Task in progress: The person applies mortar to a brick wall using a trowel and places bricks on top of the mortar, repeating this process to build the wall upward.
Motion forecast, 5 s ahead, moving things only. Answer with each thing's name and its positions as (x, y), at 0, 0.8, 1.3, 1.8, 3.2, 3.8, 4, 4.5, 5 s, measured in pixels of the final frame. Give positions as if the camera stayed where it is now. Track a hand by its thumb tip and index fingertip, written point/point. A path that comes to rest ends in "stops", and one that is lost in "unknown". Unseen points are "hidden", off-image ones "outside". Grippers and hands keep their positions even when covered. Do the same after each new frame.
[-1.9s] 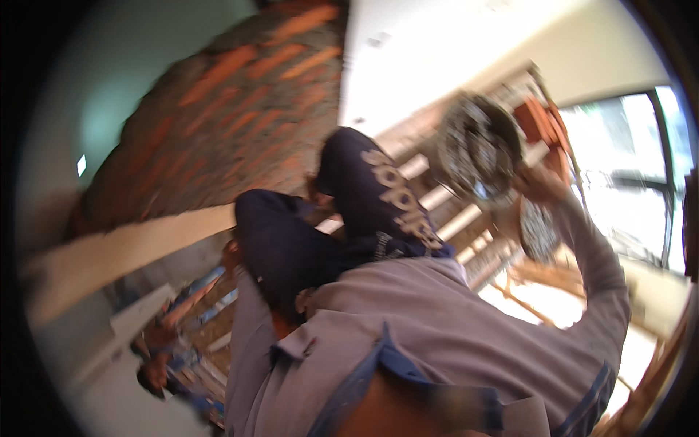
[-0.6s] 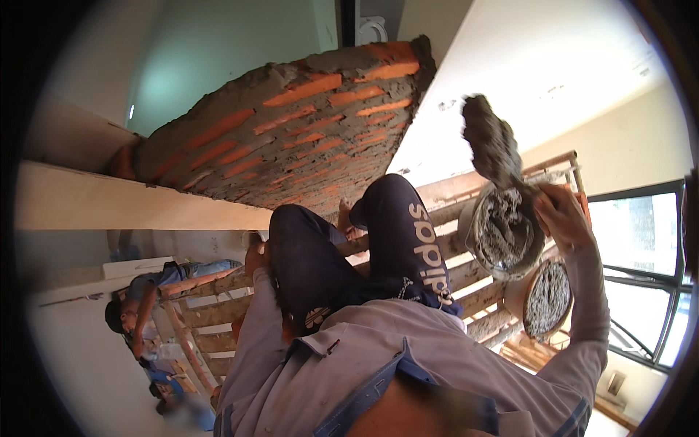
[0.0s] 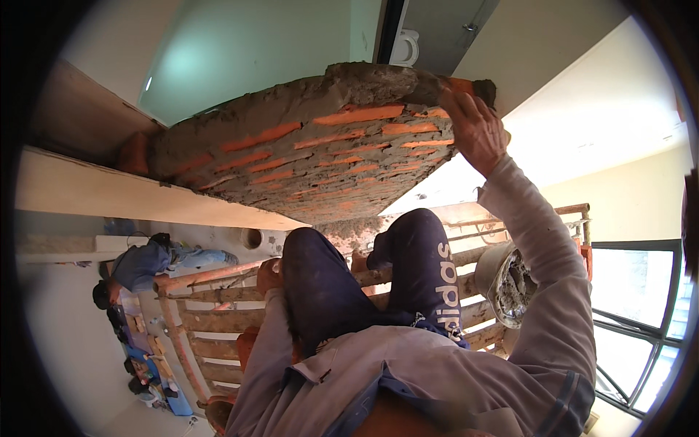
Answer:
steel trowel with wooden handle: (413, 87) (440, 76) (375, 128) (417, 130) (523, 288) (527, 293) (521, 295) (534, 294) (506, 102)
left hand: (281, 262)/(276, 260) (281, 260)/(276, 258) (281, 260)/(277, 257) (277, 262)/(272, 262) (272, 257)/(266, 253) (269, 256)/(263, 253) (269, 255)/(262, 252) (270, 255)/(264, 252) (277, 257)/(271, 255)
right hand: (462, 112)/(444, 93) (485, 100)/(472, 82) (385, 175)/(382, 178) (425, 177)/(433, 177) (539, 306)/(541, 312) (535, 311)/(540, 314) (529, 310)/(532, 317) (546, 320)/(544, 327) (531, 143)/(537, 147)

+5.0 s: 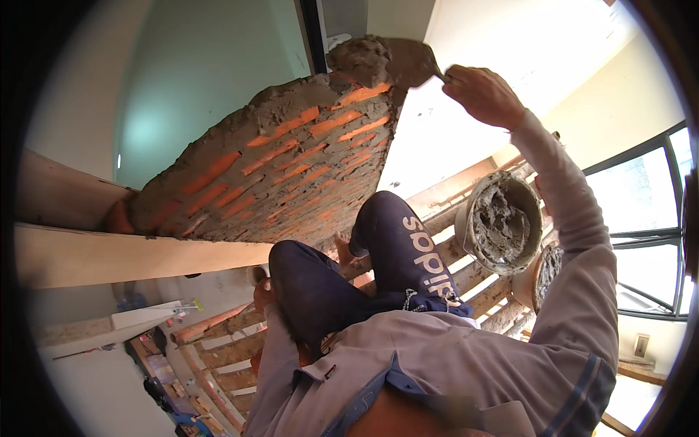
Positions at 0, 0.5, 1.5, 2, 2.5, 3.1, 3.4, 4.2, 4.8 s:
steel trowel with wooden handle: (408, 62) (375, 99) (356, 56) (377, 122) (439, 148) (519, 219) (502, 229) (509, 239) (511, 239)
right hand: (447, 88)/(456, 89) (405, 137)/(409, 142) (405, 86)/(400, 79) (396, 160)/(400, 156) (472, 190)/(474, 188) (541, 244)/(546, 245) (529, 242)/(533, 247) (525, 250)/(530, 257) (521, 275)/(521, 269)

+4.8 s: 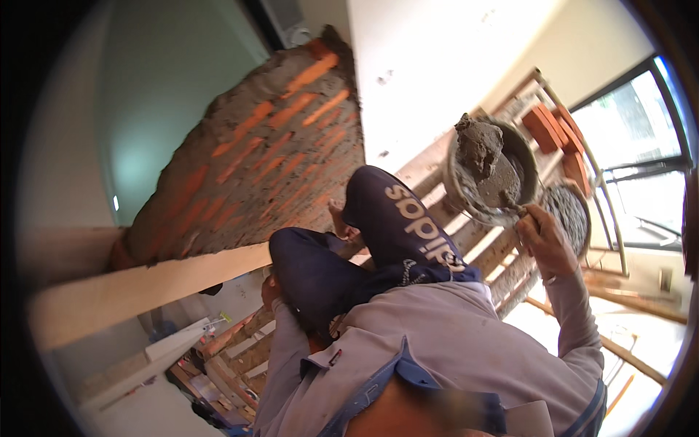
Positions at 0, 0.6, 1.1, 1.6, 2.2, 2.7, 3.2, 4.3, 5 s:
steel trowel with wooden handle: (497, 184) (315, 83) (321, 94) (315, 55) (253, 40) (536, 146) hidden hidden hidden
red clay brick: hidden hidden hidden hidden hidden (292, 377) (294, 376) (124, 245) (122, 254)
right hand: (516, 221)/(516, 214) (327, 88)/(307, 101) (325, 122)/(322, 132) (358, 89)/(357, 80) (295, 9)/(280, 12) (560, 168)/(560, 154) (539, 174)/(537, 161) (159, 227)/(123, 219) (152, 224)/(129, 234)

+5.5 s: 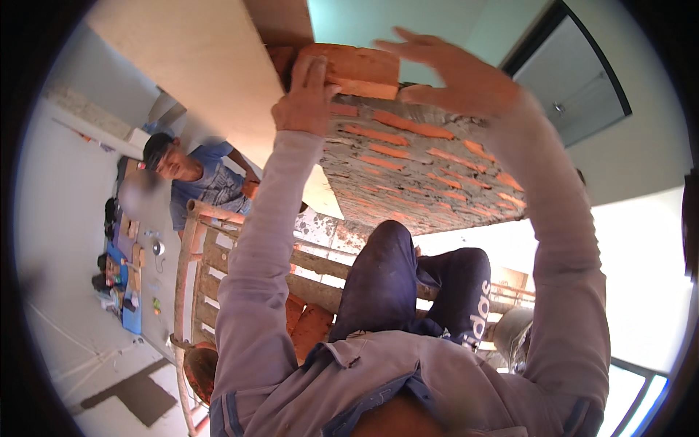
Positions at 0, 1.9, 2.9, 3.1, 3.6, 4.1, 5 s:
steel trowel with wooden handle: hidden (322, 1) (309, 29) (315, 32) (324, 34) (325, 30) (336, 38)
right hand: (421, 98)/(398, 51) (372, 55)/(379, 39) (356, 68)/(355, 47) (361, 63)/(359, 40) (371, 65)/(364, 44) (374, 66)/(370, 46) (384, 69)/(384, 50)

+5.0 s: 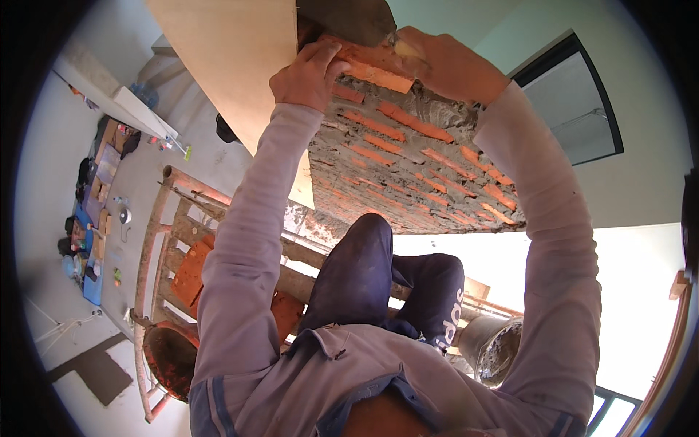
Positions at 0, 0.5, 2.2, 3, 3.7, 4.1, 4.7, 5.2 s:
steel trowel with wooden handle: (360, 22) (365, 114) hidden (481, 258) (489, 264) (527, 216) (513, 93) (503, 93)
red clay brick: (371, 66) (367, 61) hidden (339, 49) stops
red clay brick: (191, 272) (191, 272) hidden (298, 265) (467, 107) (456, 101) stops
left hand: (341, 62)/(334, 46) (331, 35)/(363, 26) (240, 254)/(222, 218) (291, 292)/(276, 243) (440, 108)/(470, 77) (420, 95)/(457, 60) (417, 98)/(429, 65) (417, 97)/(426, 63)
right hand: (401, 61)/(403, 44) (387, 170)/(397, 153) unknown

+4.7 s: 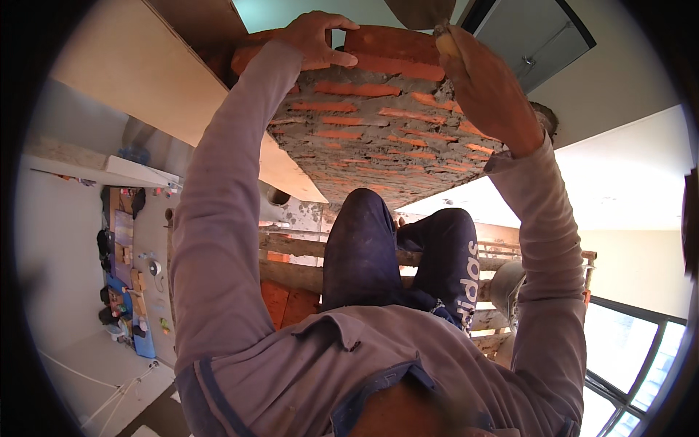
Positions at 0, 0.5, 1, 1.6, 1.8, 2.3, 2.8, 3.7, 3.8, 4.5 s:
steel trowel with wooden handle: (426, 15) (421, 21) (409, 25) (404, 23) (408, 26) (380, 109) (506, 95) (554, 65) (561, 62) (474, 178)
left hand: (351, 64)/(353, 29) (350, 63)/(350, 28) (352, 62)/(353, 27) (348, 62)/(356, 29) (343, 59)/(352, 26) (367, 41)/(365, 35) (371, 78)/(369, 45) (399, 179)/(392, 150) (300, 252)/(285, 235) (170, 232)/(162, 235)
right hand: (449, 56)/(448, 35) (445, 65)/(440, 48) (446, 62)/(441, 45) (443, 58)/(443, 53) (436, 56)/(434, 47) (430, 149)/(428, 133) (537, 148)/(536, 128) unknown

